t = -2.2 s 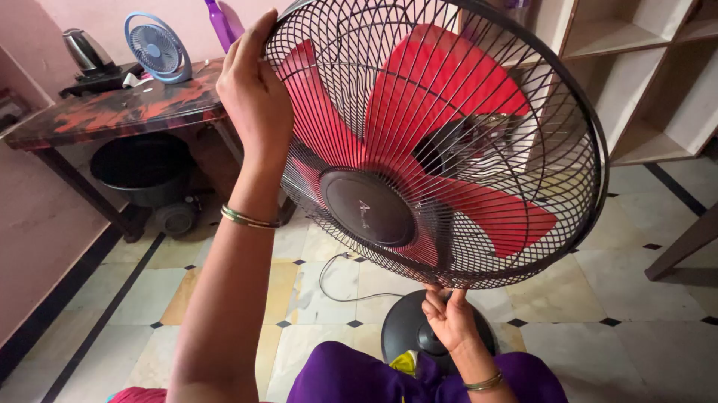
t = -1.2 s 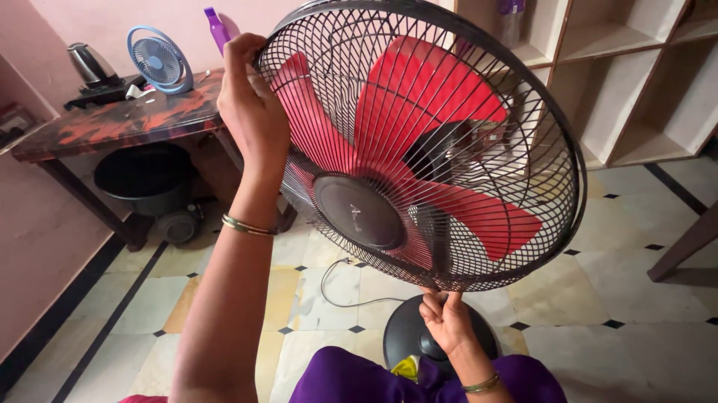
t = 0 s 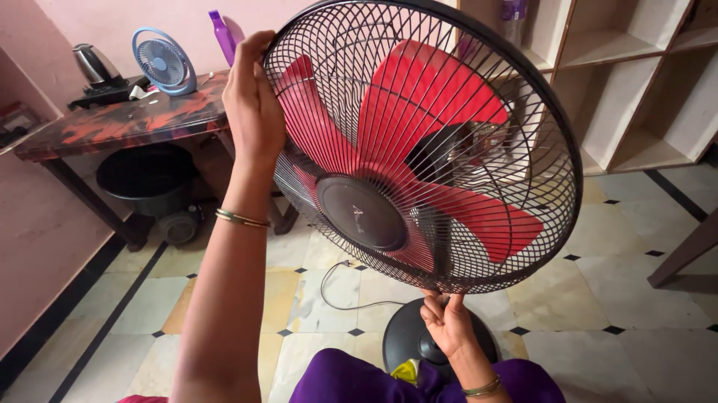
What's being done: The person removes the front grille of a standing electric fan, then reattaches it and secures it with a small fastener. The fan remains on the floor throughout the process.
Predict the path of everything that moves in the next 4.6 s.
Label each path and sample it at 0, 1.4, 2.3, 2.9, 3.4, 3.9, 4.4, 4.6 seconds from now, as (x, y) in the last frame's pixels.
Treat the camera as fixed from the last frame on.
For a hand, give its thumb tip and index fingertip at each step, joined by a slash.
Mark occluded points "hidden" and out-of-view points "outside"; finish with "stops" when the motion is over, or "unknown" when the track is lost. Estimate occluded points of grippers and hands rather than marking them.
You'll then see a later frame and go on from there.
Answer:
black plastic grille rim band: (525, 67) (559, 123) (567, 116) (570, 113) (586, 106) (591, 110) (591, 101) (592, 100)
left hand: (253, 63)/(265, 29) (230, 78)/(262, 72) (215, 96)/(248, 90) (230, 123)/(236, 120) (248, 164)/(275, 153) (287, 191)/(290, 182) (297, 204)/(304, 196) (296, 206)/(302, 197)

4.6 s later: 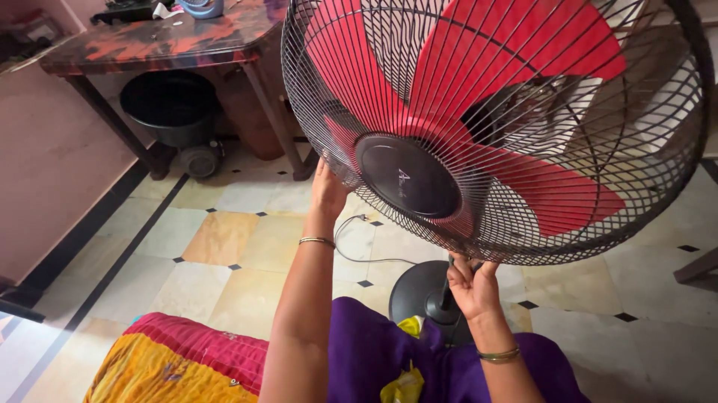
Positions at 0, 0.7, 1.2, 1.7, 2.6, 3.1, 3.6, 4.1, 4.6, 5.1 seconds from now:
black wire front fan grille: (409, 175) (406, 172) (419, 172) (478, 197) (472, 223) (524, 217) (537, 211) (516, 219) (532, 211) (541, 223)
black plastic grille rim band: (702, 67) (704, 75) (287, 81) (308, 79) (357, 78) (400, 110) (452, 111) (437, 144) (452, 130) (450, 131)
standing fan with red blades: (443, 132) (438, 128) (447, 126) (475, 140) (489, 162) (518, 164) (521, 161) (500, 172) (519, 170) (519, 170)
small silver fastener: hidden hidden hidden hidden hidden hidden (522, 206) (377, 280) (388, 282) (389, 282)
left hand: (327, 156)/(334, 146) (325, 156)/(335, 149) (325, 159)/(333, 153) (338, 194)/(345, 186) (339, 208)/(342, 195) (372, 239)/(373, 224) (394, 231)/(391, 213) (403, 237)/(395, 220) (403, 238)/(398, 219) (401, 247)/(403, 220)
right hand: (496, 243)/(462, 242) (496, 239)/(459, 234) (500, 240)/(467, 233) (534, 234)/(486, 235) (563, 274)/(538, 256) unknown

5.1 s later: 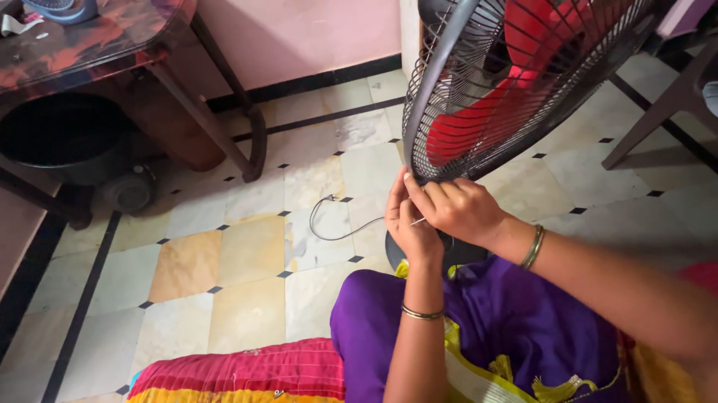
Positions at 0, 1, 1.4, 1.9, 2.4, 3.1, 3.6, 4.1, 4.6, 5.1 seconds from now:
black wire front fan grille: (561, 106) (648, 186) (672, 207) (672, 207) (626, 193) (611, 177) (579, 233) (535, 257) (528, 255) (527, 252)
black plastic grille rim band: (435, 62) (569, 142) (473, 224) (540, 166) (520, 147) (507, 154) (497, 153) (492, 136) (485, 102) (476, 108)
standing fan with red blades: (516, 78) (495, 89) (440, 79) stops
left hand: (411, 191)/(404, 166) (392, 193)/(392, 176) (408, 193)/(396, 184) (510, 156)/(527, 151) (505, 140)/(508, 144) (484, 147)/(488, 158) (464, 150)/(472, 159) (464, 136)/(466, 146) (469, 108)/(465, 118) (457, 111)/(455, 118)
right hand: (429, 193)/(410, 171) (513, 88)/(516, 64) (501, 159)/(501, 146) (533, 219)/(533, 221) (546, 249)/(559, 243) (479, 247)/(477, 248) (563, 284)/(581, 279) (479, 257)/(485, 251) (568, 275)/(587, 283) (543, 277)/(575, 290)

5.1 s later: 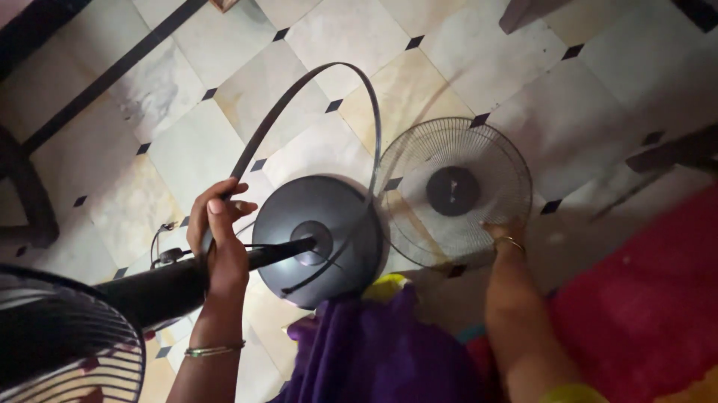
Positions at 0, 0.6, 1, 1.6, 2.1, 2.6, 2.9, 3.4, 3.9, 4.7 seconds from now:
black wire front fan grille: (453, 190) (401, 127) (408, 125) (408, 138) (409, 141) (406, 125) (407, 103) (493, 222) outside outside
black plastic grille rim band: (252, 146) (240, 160) (252, 166) (283, 170) (300, 175) (296, 181) (304, 198) (314, 370) outside outside
small silver fastener: hidden hidden hidden hidden hidden hidden hidden hidden (567, 340) outside
left hand: (214, 198)/(230, 185) (232, 197)/(244, 183) (236, 197)/(254, 184) (261, 196)/(279, 185) (271, 198)/(290, 189) (268, 206)/(286, 194) (266, 247)/(276, 220) (327, 339)/(325, 313) outside outside
right hand: (477, 222)/(516, 213) (406, 207)/(410, 184) (435, 191)/(445, 179) (427, 198)/(451, 186) (437, 197)/(448, 204) (434, 189)/(447, 189) (438, 146)/(462, 139) (463, 123)/(473, 123) (538, 364)/(614, 342) outside

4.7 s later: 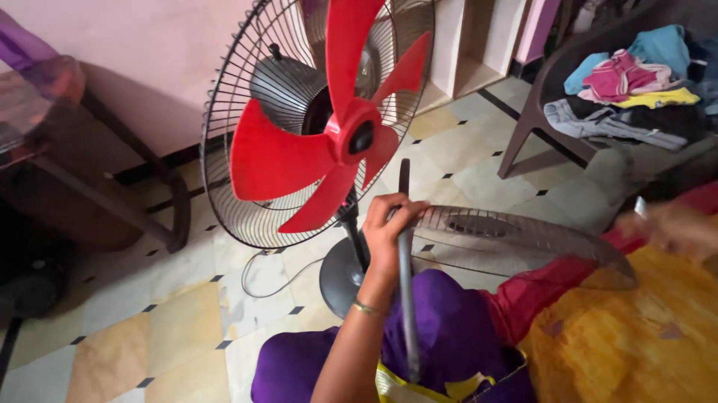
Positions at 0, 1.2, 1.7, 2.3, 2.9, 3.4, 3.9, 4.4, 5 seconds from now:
black wire front fan grille: (505, 237) (511, 251) (406, 282) (368, 306) (370, 279) (382, 183) (384, 177) (373, 180) (360, 199)
black plastic grille rim band: (404, 241) (297, 264) (343, 153) (306, 206) (497, 95) (556, 149) (458, 160) (441, 154) (445, 147)
left hand: (425, 215)/(423, 202) (308, 263)/(319, 244) (281, 139)/(337, 110) (343, 188)/(349, 197) (387, 198)/(341, 199) (290, 105)/(257, 153) (283, 75)/(256, 125) (278, 168)/(204, 147) (276, 265)/(171, 243)
right hand: (612, 214)/(600, 223) (629, 172)/(621, 198) (561, 222)/(562, 235) (447, 209)/(443, 194) (536, 86)/(524, 78) (549, 130)/(515, 135) (429, 165)/(407, 180) (426, 149)/(405, 166) (428, 146)/(407, 165)

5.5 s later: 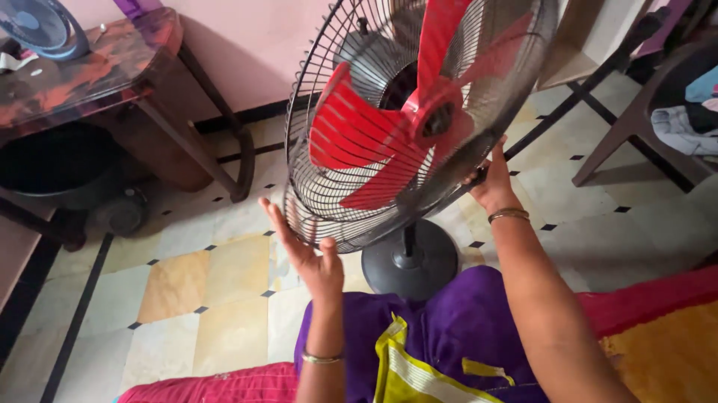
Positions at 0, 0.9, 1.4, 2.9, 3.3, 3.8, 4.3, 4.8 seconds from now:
black wire front fan grille: (443, 168) (464, 132) (464, 136) (403, 160) (409, 168) (399, 177) (424, 162) (420, 158)
black plastic grille rim band: (522, 143) (522, 123) (524, 119) (526, 210) (528, 209) (526, 198) (528, 190) (534, 180)
standing fan with red blades: (424, 115) (424, 115) (424, 115) (394, 117) (397, 126) (383, 133) (390, 126) (387, 123)
left hand: (334, 232)/(268, 203) (351, 191)/(292, 182) (353, 217)/(300, 207) (290, 199)/(288, 188) (297, 206)/(296, 194) (358, 225)/(322, 218) (366, 223)/(333, 217) (371, 216)/(332, 218)
right hand: (505, 134)/(475, 155) (504, 113)/(481, 133) (505, 112)/(480, 128) (506, 197)/(481, 209) (507, 194)/(479, 203) (503, 184)/(476, 189) (513, 179)/(487, 184) (510, 173)/(482, 182)

